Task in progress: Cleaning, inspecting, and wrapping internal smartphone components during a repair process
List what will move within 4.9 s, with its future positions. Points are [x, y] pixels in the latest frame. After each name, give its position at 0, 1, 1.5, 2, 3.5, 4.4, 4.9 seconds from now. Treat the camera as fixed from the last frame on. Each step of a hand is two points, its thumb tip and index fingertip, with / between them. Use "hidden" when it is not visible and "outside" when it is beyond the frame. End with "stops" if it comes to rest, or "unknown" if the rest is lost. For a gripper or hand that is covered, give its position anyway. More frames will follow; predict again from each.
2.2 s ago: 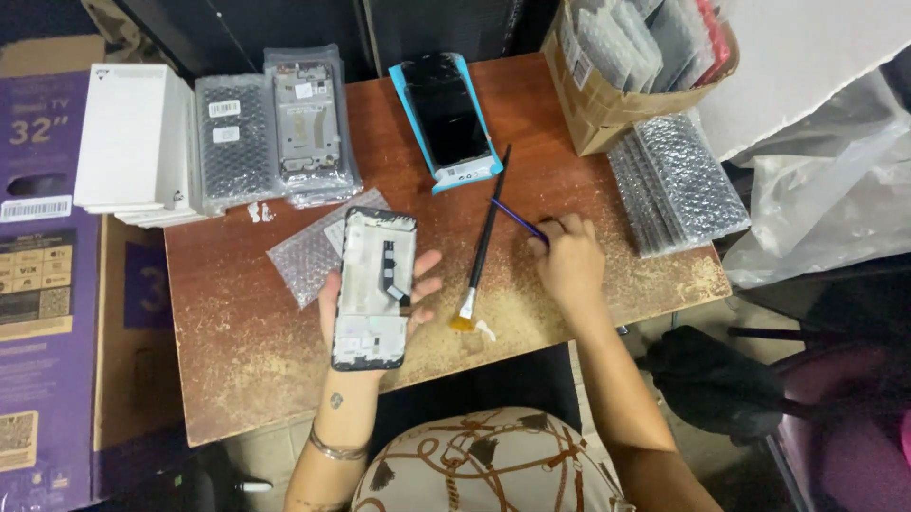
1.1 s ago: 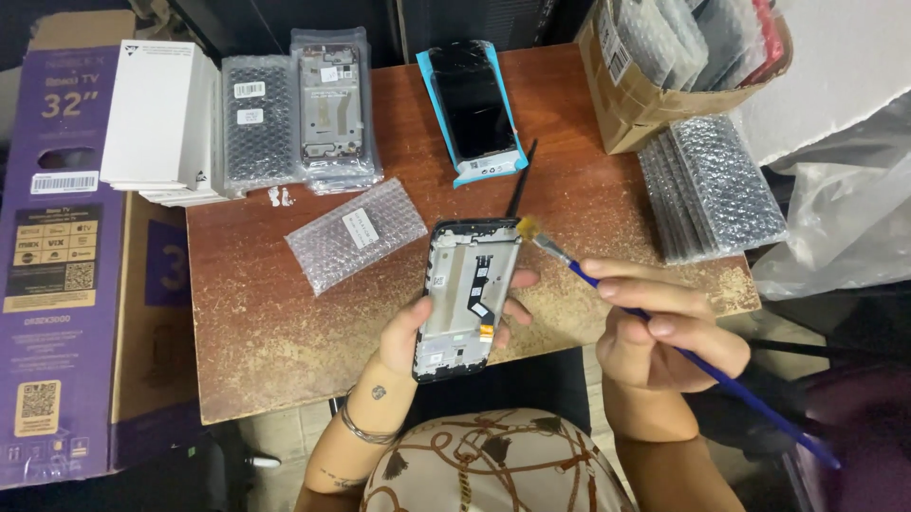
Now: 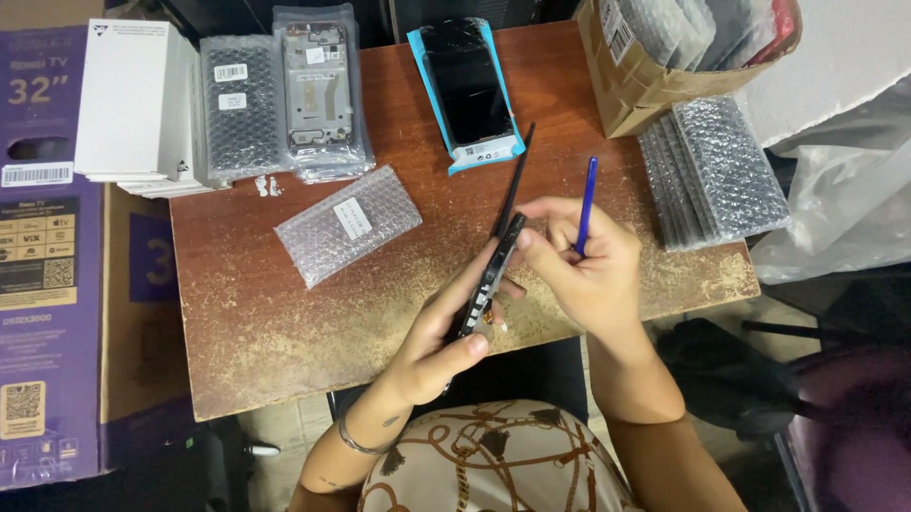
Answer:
phone screen frame with flex cable: [487, 282] [456, 300] [431, 297] [431, 297] [437, 314] [436, 311] [435, 301]
blue-handled brush: [582, 239] [537, 266] [504, 287] [503, 288] [497, 297] [502, 290] [513, 285]
left hand: [488, 344]/[498, 243] [427, 281]/[444, 262] [439, 265]/[416, 229] [445, 274]/[416, 233] [427, 271]/[420, 251] [417, 261]/[423, 248] [412, 259]/[401, 238]
right hand: [518, 235]/[522, 211] [492, 269]/[492, 268] [461, 289]/[468, 282] [459, 290]/[464, 282] [454, 295]/[464, 295] [460, 285]/[466, 285] [464, 276]/[471, 276]

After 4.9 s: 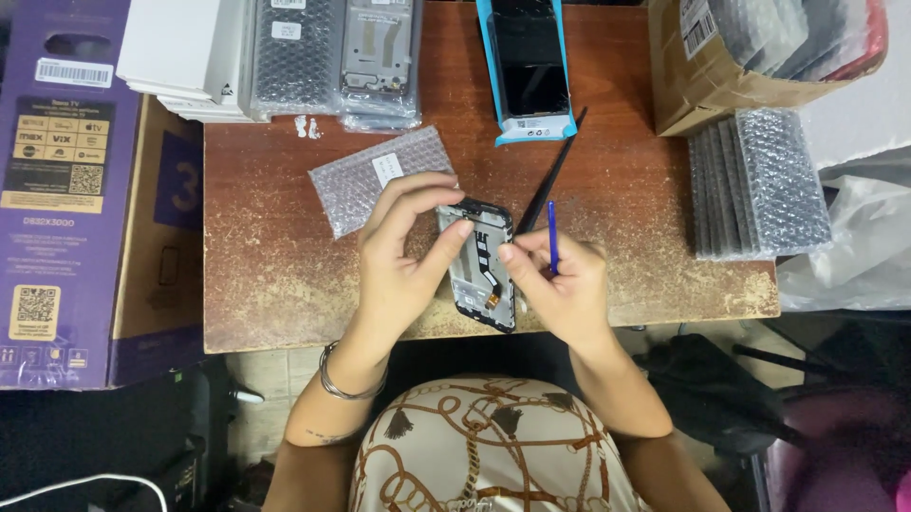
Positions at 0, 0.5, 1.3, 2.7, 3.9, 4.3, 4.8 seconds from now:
phone screen frame with flex cable: [477, 266] [503, 244] [606, 226] [475, 233] [471, 226] [471, 216] [486, 256]
blue-handled brush: [554, 263] [582, 252] [681, 254] [679, 306] [629, 265] [600, 282] [583, 305]
left hand: [465, 218]/[461, 193] [421, 212]/[422, 203] [433, 288]/[431, 290] [503, 266]/[505, 224] [500, 273]/[492, 248] [508, 278]/[497, 236] [445, 290]/[510, 252]
right hand: [504, 247]/[512, 248] [539, 230]/[541, 234] [643, 224]/[646, 244] [719, 341]/[653, 265] [629, 273]/[575, 268] [619, 284]/[563, 289] [582, 329]/[546, 304]

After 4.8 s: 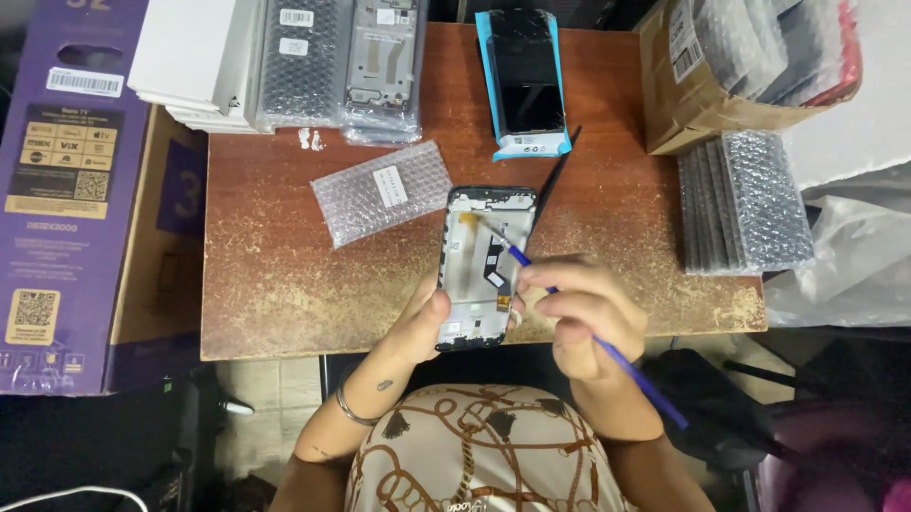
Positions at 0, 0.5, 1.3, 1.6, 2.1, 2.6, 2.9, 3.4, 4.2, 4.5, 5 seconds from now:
phone screen frame with flex cable: [481, 267] [465, 257] [476, 256] [481, 246] [481, 241] [475, 233] [476, 233] [459, 248] [491, 250] [495, 248] [495, 258]
blue-handled brush: [572, 314] [593, 330] [616, 329] [615, 348] [630, 328] [602, 363] [603, 369] [646, 318] [584, 284] [578, 269] [562, 265]
left hand: [441, 299]/[504, 264] [435, 298]/[497, 253] [479, 299]/[508, 258] [490, 306]/[502, 260] [510, 309]/[485, 230] [507, 300]/[465, 206] [512, 298]/[466, 201] [493, 289]/[495, 251] [490, 286]/[482, 231] [500, 286]/[489, 228] [509, 314]/[499, 255]
right hand: [571, 336]/[538, 314] [579, 339]/[551, 323] [620, 362]/[578, 324] [642, 381]/[589, 351] [643, 357]/[592, 334] [584, 365]/[557, 341] [583, 370]/[549, 342] [601, 317]/[610, 305] [519, 253]/[524, 238] [518, 234]/[526, 224] [525, 223]/[527, 226]

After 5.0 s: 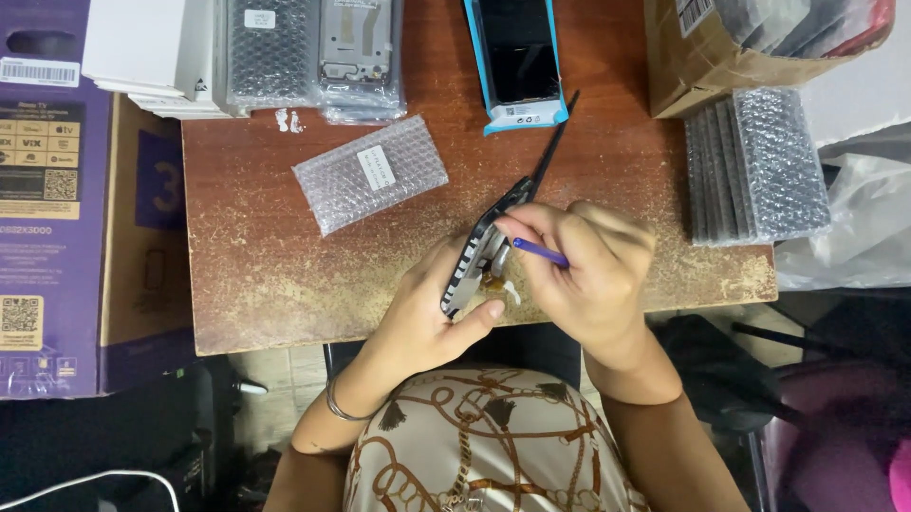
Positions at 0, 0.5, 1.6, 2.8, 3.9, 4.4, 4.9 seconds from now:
phone screen frame with flex cable: [481, 249] [484, 246] [473, 251] [484, 235] [476, 238] [475, 246] [488, 280]
blue-handled brush: [552, 256] [551, 259] [524, 289] [569, 241] [552, 256] [543, 254] [574, 265]
left hand: [500, 305]/[488, 242] [506, 303]/[488, 233] [507, 323]/[477, 243] [514, 292]/[464, 215] [516, 300]/[458, 221] [515, 316]/[462, 228] [483, 342]/[477, 279]
right hand: [510, 211]/[512, 215] [512, 215]/[515, 217] [493, 229]/[500, 225] [515, 227]/[520, 230] [497, 236]/[505, 236] [496, 227]/[503, 233] [529, 260]/[539, 255]

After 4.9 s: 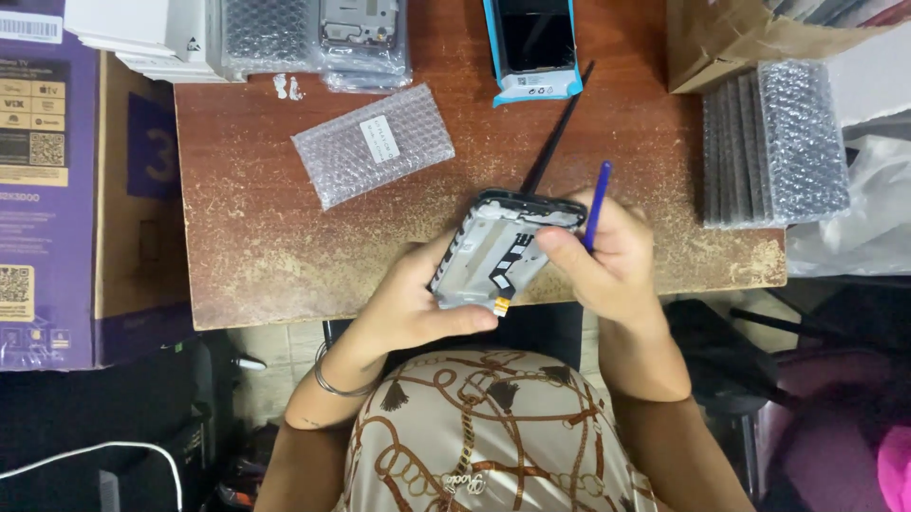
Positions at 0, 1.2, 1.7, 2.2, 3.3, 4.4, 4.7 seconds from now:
phone screen frame with flex cable: [498, 253] [531, 213] [536, 236] [527, 241] [514, 242] [504, 210] [507, 211]
blue-handled brush: [589, 239] [592, 255] [585, 246] [583, 246] [626, 223] [670, 283] [674, 290]
left hand: [492, 318]/[486, 252] [504, 192]/[504, 183] [517, 183]/[514, 185] [497, 188]/[494, 196] [424, 228]/[418, 232] [444, 216]/[537, 220] [450, 220]/[535, 214]
right hand: [543, 232]/[552, 228] [543, 228]/[592, 256] [539, 225]/[579, 245] [536, 227]/[572, 236] [571, 222]/[578, 226] [669, 293]/[598, 271] [654, 291]/[594, 288]

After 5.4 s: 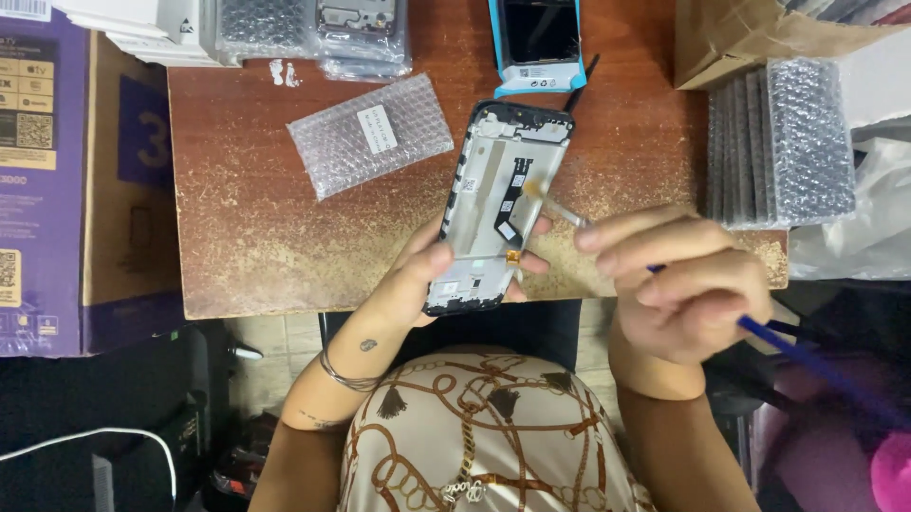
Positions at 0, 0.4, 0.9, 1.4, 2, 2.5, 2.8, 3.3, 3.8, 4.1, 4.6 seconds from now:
phone screen frame with flex cable: [495, 209] [482, 206] [456, 169] [382, 166] [356, 175] [357, 178] [358, 173] [378, 169] [415, 172] stops
blue-handled brush: [719, 307] [707, 306] [606, 355] [621, 341] [615, 350] [642, 328] [653, 323] [637, 346] [625, 346] [630, 343] [638, 347]
left hand: [454, 250]/[519, 207] [421, 223]/[519, 197] [400, 201]/[511, 164] [359, 244]/[440, 139] [347, 267]/[414, 144] [354, 277]/[406, 148] [344, 261]/[405, 140] [353, 250]/[436, 147] [377, 238]/[469, 151] [385, 244]/[482, 158] [390, 245]/[482, 157]
right hand: [735, 312]/[651, 302] [702, 307]/[633, 282] [590, 353]/[549, 332] [620, 328]/[572, 322] [595, 336]/[559, 343] [615, 318]/[572, 332] [634, 298]/[593, 305] [613, 340]/[570, 330] [613, 349]/[565, 334] [608, 346]/[561, 339] [617, 336]/[575, 327]

